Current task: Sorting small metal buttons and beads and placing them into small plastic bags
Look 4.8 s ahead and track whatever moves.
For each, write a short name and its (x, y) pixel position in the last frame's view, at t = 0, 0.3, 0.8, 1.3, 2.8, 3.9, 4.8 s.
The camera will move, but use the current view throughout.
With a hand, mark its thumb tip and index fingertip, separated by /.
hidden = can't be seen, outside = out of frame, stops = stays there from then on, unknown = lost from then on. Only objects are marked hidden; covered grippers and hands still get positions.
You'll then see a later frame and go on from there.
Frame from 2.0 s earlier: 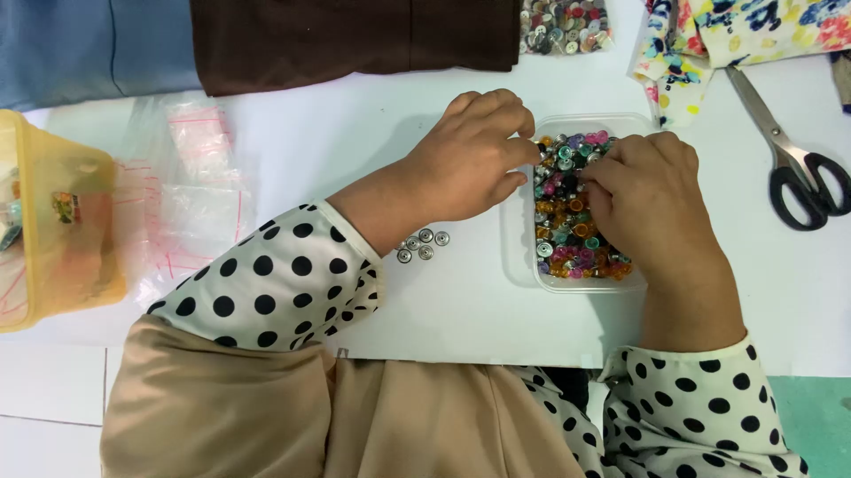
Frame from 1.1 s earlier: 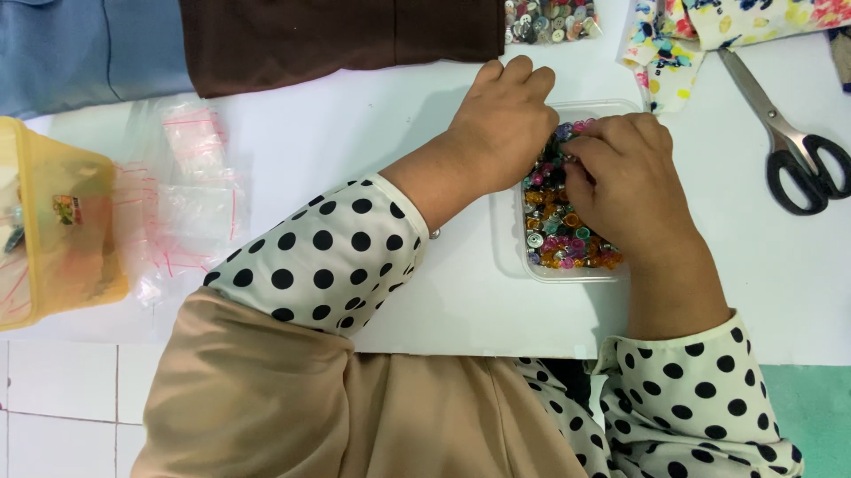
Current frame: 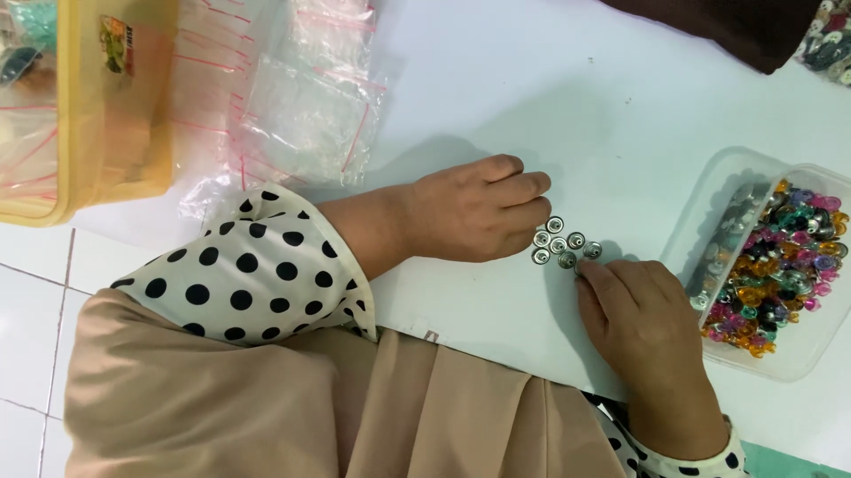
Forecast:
left hand: (543, 220)/(531, 214) (521, 191)/(531, 205) (522, 252)/(524, 215) (531, 266)/(561, 212) (540, 263)/(556, 223) (439, 356)/(461, 317) (279, 277)/(275, 237)
right hand: (583, 274)/(586, 264) (588, 277)/(597, 258) (582, 260)/(602, 235) (548, 259)/(570, 224) (572, 266)/(597, 233) (558, 275)/(572, 264) (189, 171)/(173, 172)

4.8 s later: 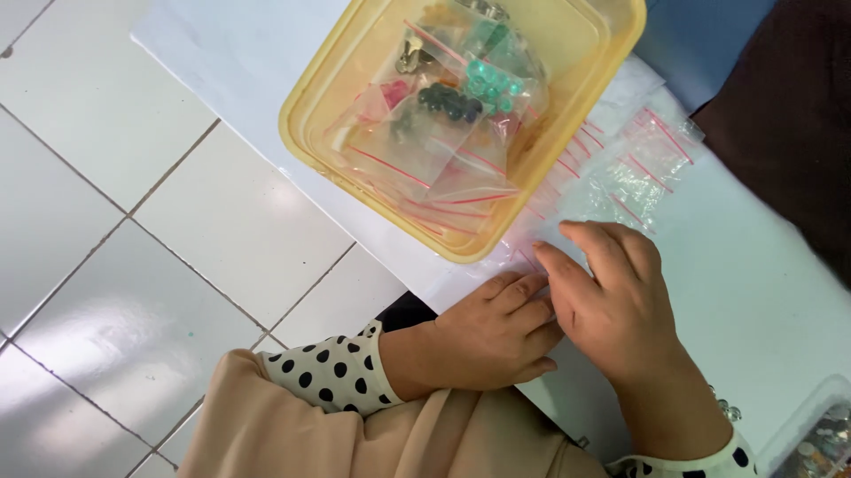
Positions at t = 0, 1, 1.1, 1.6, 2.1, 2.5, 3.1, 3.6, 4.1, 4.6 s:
small clear zip bag with red seal: hidden (727, 416) (735, 417) outside (825, 415) (846, 454) (818, 466) (809, 427) (801, 432) (804, 448)
left hand: (568, 363)/(561, 322) (615, 423)/(632, 385) (661, 461)/(701, 406) (827, 369)/(831, 363) (801, 412)/(813, 407) (808, 474)/outside outside (797, 461)/outside (771, 450)/outside outside
right hand: (559, 255)/(542, 248) (776, 436)/(790, 431) (780, 432)/(777, 432) outside (772, 399)/outside outside (803, 448)/outside (845, 461)/(850, 468) (837, 452)/(834, 462) (832, 460)/(822, 460)

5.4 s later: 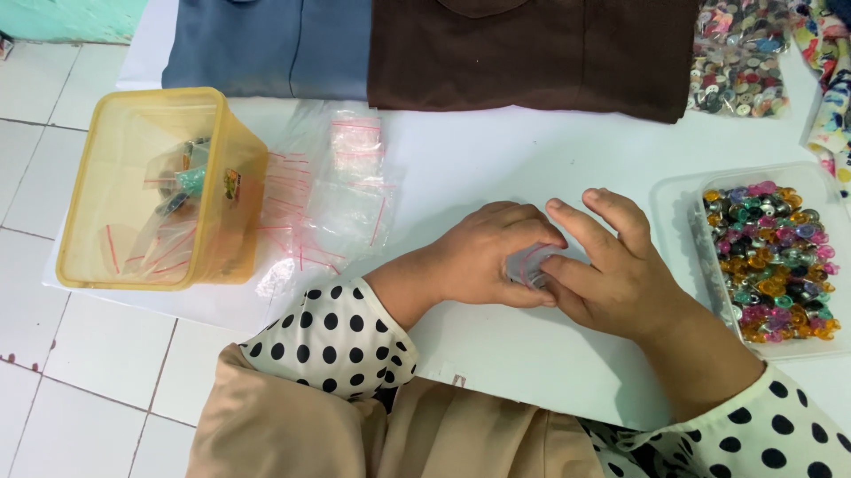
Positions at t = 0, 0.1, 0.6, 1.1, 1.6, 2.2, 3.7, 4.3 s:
small clear zip bag with red seal: (532, 264) (529, 264) (526, 259) (527, 236) (535, 245) (543, 261) (536, 254) (536, 244)
left hand: (553, 301)/(560, 242) (550, 298)/(562, 239) (549, 288)/(558, 240) (546, 272)/(547, 215) (550, 280)/(556, 224) (556, 305)/(570, 241) (550, 293)/(563, 233) (549, 281)/(557, 221)
right hand: (532, 266)/(549, 264) (531, 261)/(543, 258) (536, 264)/(550, 262) (582, 256)/(580, 236) (592, 279)/(604, 282) (585, 265)/(596, 249) (586, 278)/(586, 285) (579, 281)/(583, 285)

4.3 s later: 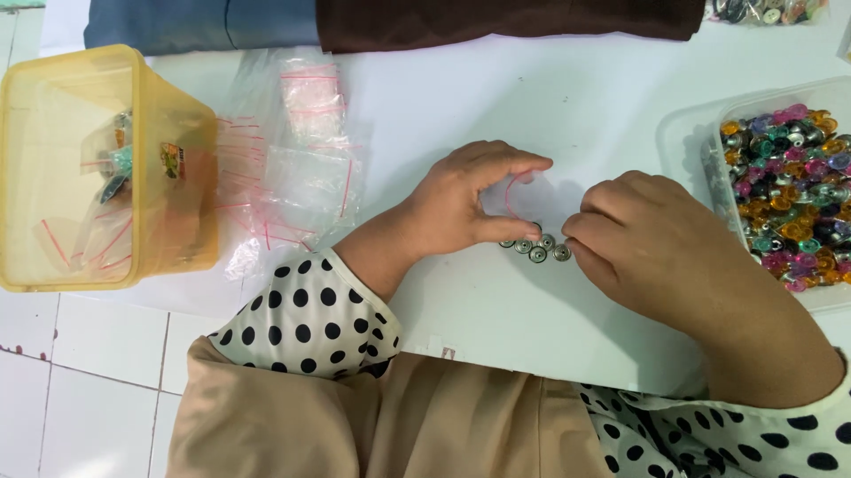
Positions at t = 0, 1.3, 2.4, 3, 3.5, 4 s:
small clear zip bag with red seal: (521, 197) (521, 194) (511, 187) (517, 220) (506, 174) (519, 218)
bunch of silver metal buttons: (536, 247) (536, 247) (536, 247) (535, 227) (515, 237) (542, 220)
left hand: (538, 238)/(545, 168) (537, 235)/(544, 161) (527, 230)/(534, 153) (538, 268)/(558, 193) (522, 215)/(530, 143) (538, 267)/(559, 192)
right hand: (572, 235)/(578, 238) (559, 238)/(552, 244) (541, 246)/(554, 258) (556, 234)/(554, 208) (542, 225)/(545, 233) (552, 230)/(554, 203)

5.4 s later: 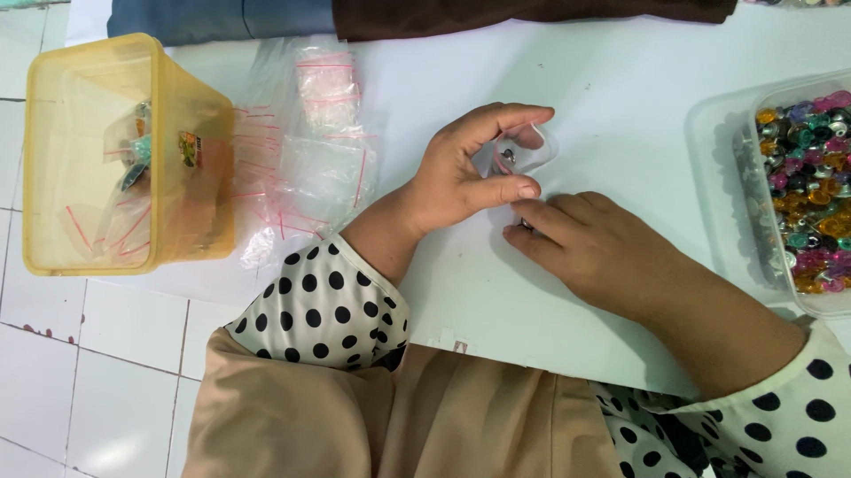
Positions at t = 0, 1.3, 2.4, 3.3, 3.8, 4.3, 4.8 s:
small clear zip bag with red seal: (519, 153) (508, 162) (513, 174) (573, 143) (580, 143) (569, 150) (575, 160)
bunch of silver metal buttons: (507, 157) (508, 187) (512, 199) (571, 181) (576, 179) (578, 183) (605, 174)
left hand: (537, 188)/(544, 115) (497, 157)/(545, 105) (495, 147)/(566, 136) (562, 194)/(571, 162) (564, 187)/(568, 152) (565, 190)/(563, 140) (538, 164)/(536, 143)
right hand: (541, 245)/(516, 228) (560, 235)/(530, 242) (598, 206)/(609, 172) (588, 190)/(588, 187) (588, 192)/(594, 162) (584, 200)/(593, 154) (615, 165)/(628, 128)

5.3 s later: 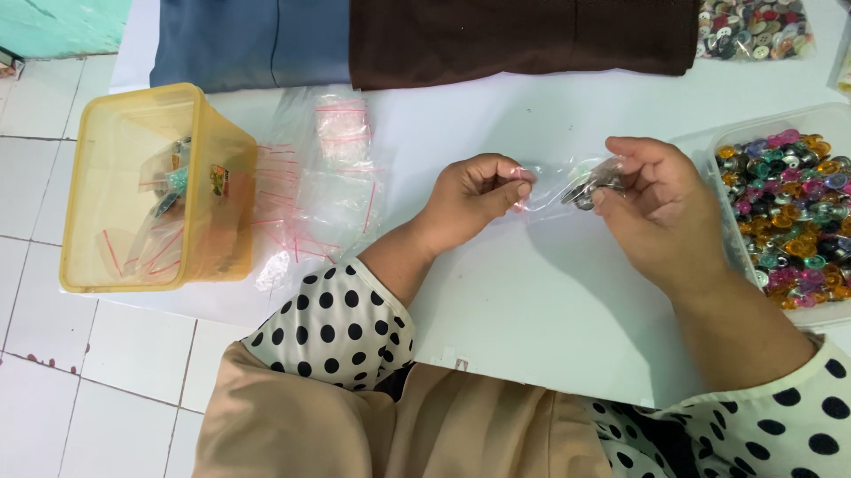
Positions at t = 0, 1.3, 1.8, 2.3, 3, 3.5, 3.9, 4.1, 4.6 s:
small clear zip bag with red seal: (565, 189) (555, 224) (548, 229) (554, 231) (556, 237) (550, 254) (548, 255) (542, 261) (541, 252)
bunch of silver metal buttons: (590, 189) (559, 215) (551, 225) (556, 229) (560, 236) (553, 258) (549, 262) (543, 266) (542, 261)
left hand: (525, 188)/(524, 182) (511, 265)/(520, 239) (520, 237)/(522, 228) (520, 241)/(534, 217) (519, 235)/(528, 223) (522, 228)/(530, 233) (517, 226)/(520, 213) (519, 221)/(522, 218) (537, 223)/(545, 219)
right hand: (596, 194)/(610, 145) (622, 187)/(589, 188) (589, 209)/(558, 215) (588, 217)/(583, 217) (602, 227)/(579, 238) (570, 246)/(574, 243) (564, 219)/(551, 210) (562, 223)/(553, 209) (572, 229)/(567, 229)

